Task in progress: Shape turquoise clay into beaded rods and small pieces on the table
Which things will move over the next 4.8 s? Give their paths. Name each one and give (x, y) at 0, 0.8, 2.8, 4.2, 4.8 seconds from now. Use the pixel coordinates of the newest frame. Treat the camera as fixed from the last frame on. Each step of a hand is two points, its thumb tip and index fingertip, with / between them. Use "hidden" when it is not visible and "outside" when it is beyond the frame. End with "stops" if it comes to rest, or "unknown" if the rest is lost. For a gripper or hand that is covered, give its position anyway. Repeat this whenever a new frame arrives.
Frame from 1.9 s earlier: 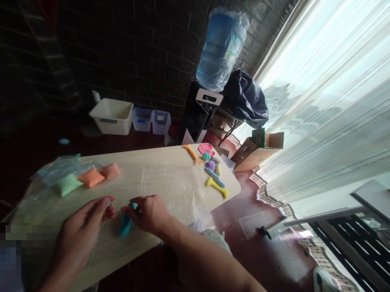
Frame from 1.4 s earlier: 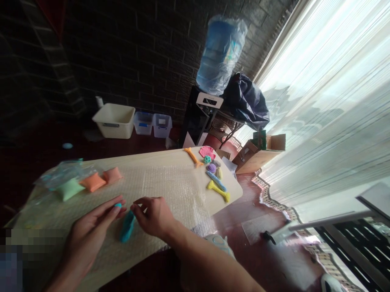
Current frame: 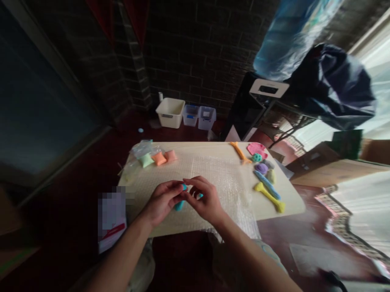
left hand: (184, 187)/(184, 185) (189, 190)/(190, 187) (193, 190)/(191, 188) (188, 186)/(188, 190) (194, 190)/(197, 186)
right hand: (182, 194)/(181, 183) (190, 193)/(186, 187) (187, 197)/(186, 189) (205, 184)/(204, 184) (197, 196)/(191, 192)

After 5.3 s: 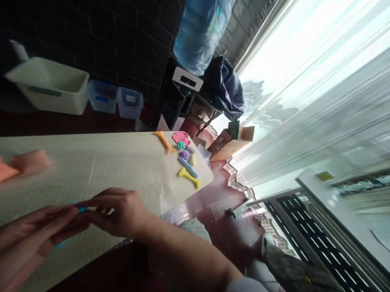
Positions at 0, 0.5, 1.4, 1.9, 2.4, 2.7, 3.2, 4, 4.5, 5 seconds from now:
small turquoise clay ball: (81, 208) (78, 208) (71, 211) (70, 209) (75, 211) (77, 211) (71, 213) (70, 212) (72, 209) (74, 210)
right hand: (78, 218)/(78, 208) (71, 215)/(77, 209) (71, 219)/(65, 210) (74, 213)/(72, 209) (63, 225)/(73, 204) (66, 223)/(74, 213) (72, 218)/(63, 215) (67, 220)/(64, 211) (74, 215)/(71, 209) (78, 215)/(71, 209)

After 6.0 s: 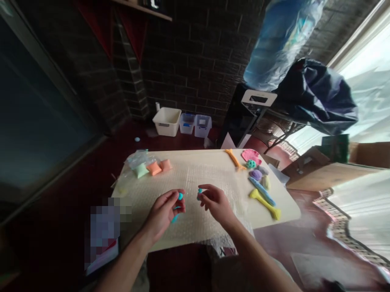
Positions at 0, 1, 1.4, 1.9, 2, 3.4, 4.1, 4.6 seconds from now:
beaded turquoise clay rod: (200, 191) (195, 196) (193, 198) (201, 188) (204, 188) hidden hidden hidden
small turquoise clay ball: (180, 196) (189, 203) (180, 201) (192, 204) (189, 199) (190, 201) stops
left hand: (181, 193)/(184, 193) (196, 208)/(196, 203) (196, 208)/(192, 199) (195, 204)/(194, 197) (192, 201)/(191, 199) (190, 202)/(190, 201) (190, 203)/(191, 202) (192, 207)/(190, 199)
right hand: (199, 195)/(197, 189) (195, 200)/(194, 194) (194, 201)/(193, 194) (201, 190)/(202, 183) (200, 193)/(203, 190) (191, 209)/(186, 206) (190, 208)/(193, 207) (191, 205)/(191, 204)

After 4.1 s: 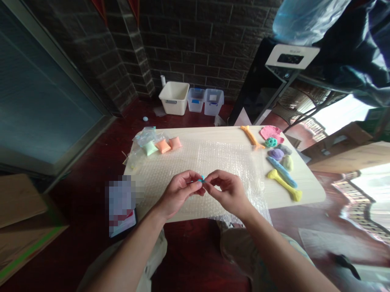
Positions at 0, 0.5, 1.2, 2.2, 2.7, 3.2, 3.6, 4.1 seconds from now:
thick turquoise clay log: (185, 197) (185, 197) (185, 197) (185, 197) (185, 197) (185, 183) (184, 179) (182, 178)
small turquoise clay ball: (202, 180) (200, 181) (196, 176) (176, 173) (168, 172) hidden hidden hidden
left hand: (203, 183)/(203, 182) (204, 187)/(202, 178) (197, 175)/(196, 176) (194, 178)/(190, 176) (172, 168)/(170, 166) (192, 183)/(187, 182) (193, 178)/(191, 173) (189, 177)/(189, 171)
right hand: (202, 188)/(205, 187) (203, 184)/(203, 183) (194, 180)/(193, 176) (191, 184)/(192, 182) (216, 155)/(218, 159) (195, 170)/(195, 172) (194, 168)/(194, 169) (193, 174)/(187, 170)

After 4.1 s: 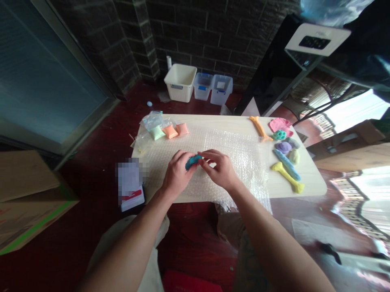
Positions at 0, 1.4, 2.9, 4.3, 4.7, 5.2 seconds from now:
small turquoise clay ball: hidden (198, 161) (199, 159) hidden (202, 160) (223, 151)
left hand: (196, 162)/(197, 157) (199, 160)/(198, 146) (199, 157)/(198, 156) (199, 160)/(198, 158) (202, 159)/(203, 163) (201, 156)/(200, 162)
right hand: (201, 160)/(195, 156) (200, 167)/(193, 158) (200, 163)/(194, 154) (197, 165)/(192, 160) (202, 164)/(198, 159) (220, 149)/(220, 149)

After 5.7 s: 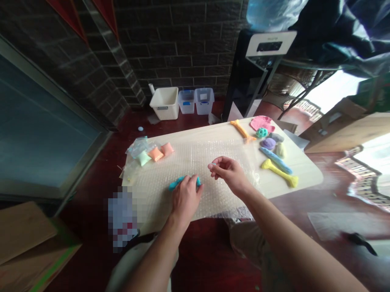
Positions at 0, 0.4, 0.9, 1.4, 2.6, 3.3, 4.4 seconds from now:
beaded turquoise clay rod: (199, 182) (201, 177) (186, 169) (182, 170) (190, 173) (194, 173) (197, 170)
small turquoise clay ball: (213, 167) (216, 165) (201, 171) (197, 174) (203, 174) (203, 174) (206, 172)
left hand: (200, 185)/(201, 179) (202, 180)/(199, 174) (189, 172)/(186, 162) (186, 171)/(180, 167) (194, 174)/(191, 168) (195, 176)/(193, 172) (195, 176)/(192, 166)
right hand: (207, 167)/(213, 166) (214, 159)/(212, 161) (200, 171)/(198, 167) (196, 177)/(196, 171) (200, 174)/(200, 173) (198, 176)/(198, 174) (199, 175)/(199, 169)

